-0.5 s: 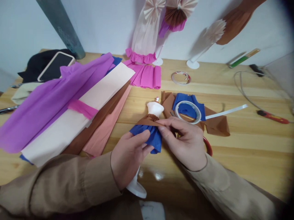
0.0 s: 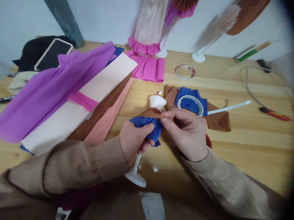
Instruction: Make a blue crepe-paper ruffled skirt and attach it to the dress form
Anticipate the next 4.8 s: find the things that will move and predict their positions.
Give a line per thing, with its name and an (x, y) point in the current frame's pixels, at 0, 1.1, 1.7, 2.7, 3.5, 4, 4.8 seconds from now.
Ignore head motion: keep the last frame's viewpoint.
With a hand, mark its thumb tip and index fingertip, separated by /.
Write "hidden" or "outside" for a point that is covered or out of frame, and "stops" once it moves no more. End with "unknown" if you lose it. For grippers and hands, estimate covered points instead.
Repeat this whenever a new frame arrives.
white dress form with blue and brown crepe-paper skirt: (149, 123) (149, 124) (152, 122) (155, 122) (150, 121) (152, 124) (154, 129)
left hand: (154, 123)/(157, 127) (150, 117)/(148, 125) (166, 126)/(162, 119) (170, 121)/(170, 119) (154, 117)/(149, 114) (157, 119)/(153, 116) (161, 127)/(157, 126)
right hand: (161, 118)/(160, 122) (162, 130)/(165, 131) (164, 126)/(163, 126) (165, 126)/(165, 131) (162, 135)/(162, 141) (170, 133)/(172, 128) (166, 130)/(169, 133)

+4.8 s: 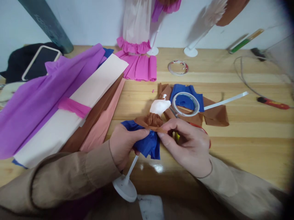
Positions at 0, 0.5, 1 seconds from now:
right hand: (160, 131)/(162, 135) (160, 125)/(162, 132) (157, 124)/(161, 131)

